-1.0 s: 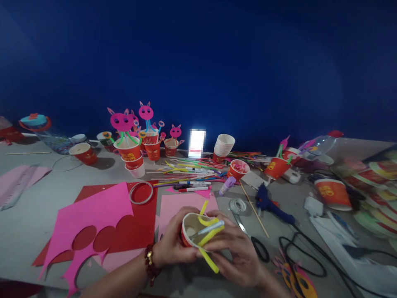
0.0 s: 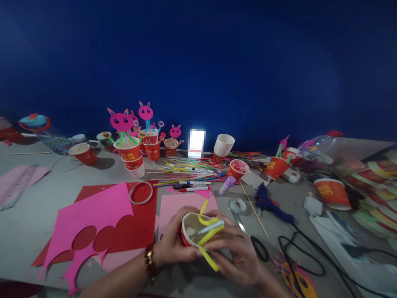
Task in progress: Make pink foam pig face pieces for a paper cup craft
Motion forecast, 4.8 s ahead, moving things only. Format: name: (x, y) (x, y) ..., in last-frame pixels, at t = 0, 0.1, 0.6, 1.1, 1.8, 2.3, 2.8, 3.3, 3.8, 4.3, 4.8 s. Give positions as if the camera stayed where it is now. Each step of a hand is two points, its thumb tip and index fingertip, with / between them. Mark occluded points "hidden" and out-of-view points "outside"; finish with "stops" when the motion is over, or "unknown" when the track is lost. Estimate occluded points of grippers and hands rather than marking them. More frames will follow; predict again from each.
red paper cup with yellow straws: (195, 231) (195, 231) (194, 231) (194, 234) (194, 238) (189, 228) (190, 224) (191, 223) (192, 223) (195, 233) (195, 238)
left hand: (201, 260)/(199, 215) (201, 260)/(198, 215) (201, 260)/(199, 215) (199, 268)/(198, 217) (195, 282)/(198, 221) (193, 261)/(195, 216) (193, 253)/(194, 212) (195, 252)/(196, 213) (196, 250)/(197, 213) (197, 265)/(200, 220) (201, 279)/(206, 225)
right hand: (210, 250)/(203, 251) (211, 250)/(203, 251) (210, 250)/(203, 250) (213, 254)/(205, 257) (213, 263)/(202, 261) (208, 245)/(197, 246) (205, 241)/(195, 241) (206, 241)/(196, 240) (206, 241)/(197, 240) (216, 229)/(213, 226) (207, 222)/(207, 223)

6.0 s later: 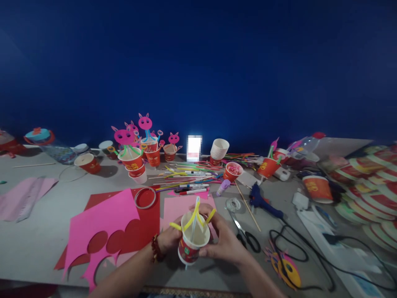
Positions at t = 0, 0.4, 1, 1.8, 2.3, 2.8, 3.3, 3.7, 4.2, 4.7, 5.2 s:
red paper cup with yellow straws: (193, 238) (198, 226) (201, 227) (205, 220) (207, 221) (208, 222) (206, 221) (200, 219) (202, 232) (207, 234) (206, 232)
right hand: (201, 260)/(195, 213) (197, 236)/(202, 204) (202, 245)/(203, 206) (204, 229)/(206, 204) (204, 229)/(207, 206) (205, 230)/(210, 203) (202, 230)/(207, 202) (199, 241)/(204, 201) (206, 215)/(207, 215) (217, 211)/(219, 213) (213, 207)/(215, 210)

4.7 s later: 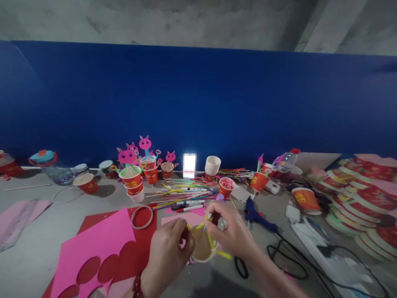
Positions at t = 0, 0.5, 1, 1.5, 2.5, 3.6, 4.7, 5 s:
right hand: (210, 222)/(212, 223) (207, 218)/(208, 220) (209, 221)/(205, 224) (210, 216)/(211, 221) (212, 224)/(211, 226) (209, 214)/(201, 213) (215, 238)/(202, 215) (197, 260)/(199, 221)

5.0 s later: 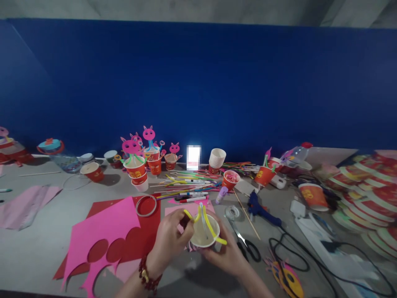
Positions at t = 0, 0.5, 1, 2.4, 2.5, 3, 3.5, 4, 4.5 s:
red paper cup with yellow straws: (203, 233) (206, 235) (199, 237) (187, 227) (187, 227) (186, 226) (166, 223) (159, 223) (160, 223)
left hand: (189, 220)/(192, 224) (188, 228)/(193, 227) (195, 240)/(194, 210) (183, 235)/(176, 204) (183, 234)/(177, 204) (180, 232)/(175, 204) (161, 213)/(156, 198) (156, 211)/(151, 202) (154, 210)/(151, 202)
right hand: (200, 248)/(204, 212) (208, 251)/(202, 212) (203, 251)/(197, 210) (202, 235)/(203, 223) (200, 236)/(201, 224) (196, 236)/(196, 226) (215, 228)/(212, 220) (209, 233)/(206, 230) (208, 232)/(205, 236)

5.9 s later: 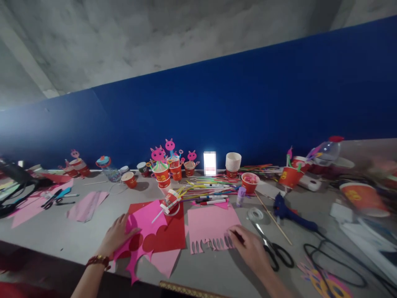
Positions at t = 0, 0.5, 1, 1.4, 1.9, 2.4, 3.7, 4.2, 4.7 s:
bright pink foam sheet with cutouts: (143, 225) (166, 229) (198, 234) (204, 249) (199, 238) (196, 240) (202, 240) (203, 240) (205, 236)
right hand: (229, 231)/(228, 236) (230, 230)/(229, 236) (239, 228)/(235, 230) (236, 230)/(232, 232) (240, 228)/(234, 219) (229, 239)/(226, 218) (214, 197)/(211, 186) (228, 228)/(221, 220) (225, 215)/(218, 202)

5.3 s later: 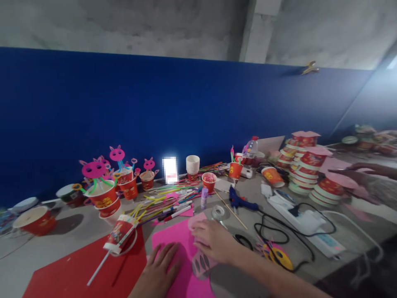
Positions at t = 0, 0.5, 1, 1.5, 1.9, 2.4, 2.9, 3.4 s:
small clear tape roll: (218, 213) (218, 213) (216, 217) (186, 242) (186, 238) (186, 240) (186, 239) (188, 242)
left hand: (178, 283)/(186, 257) (187, 293)/(188, 250) outside/(189, 256) outside/(186, 265) (186, 286)/(185, 246) (178, 278)/(181, 246) (175, 267)/(177, 235) (182, 252)/(181, 223)
right hand: (196, 242)/(192, 237) (224, 214)/(220, 204) (218, 223)/(215, 210) (187, 255)/(184, 234) (188, 251)/(185, 231) (186, 253)/(183, 231) (186, 254)/(185, 231) (191, 253)/(188, 233)

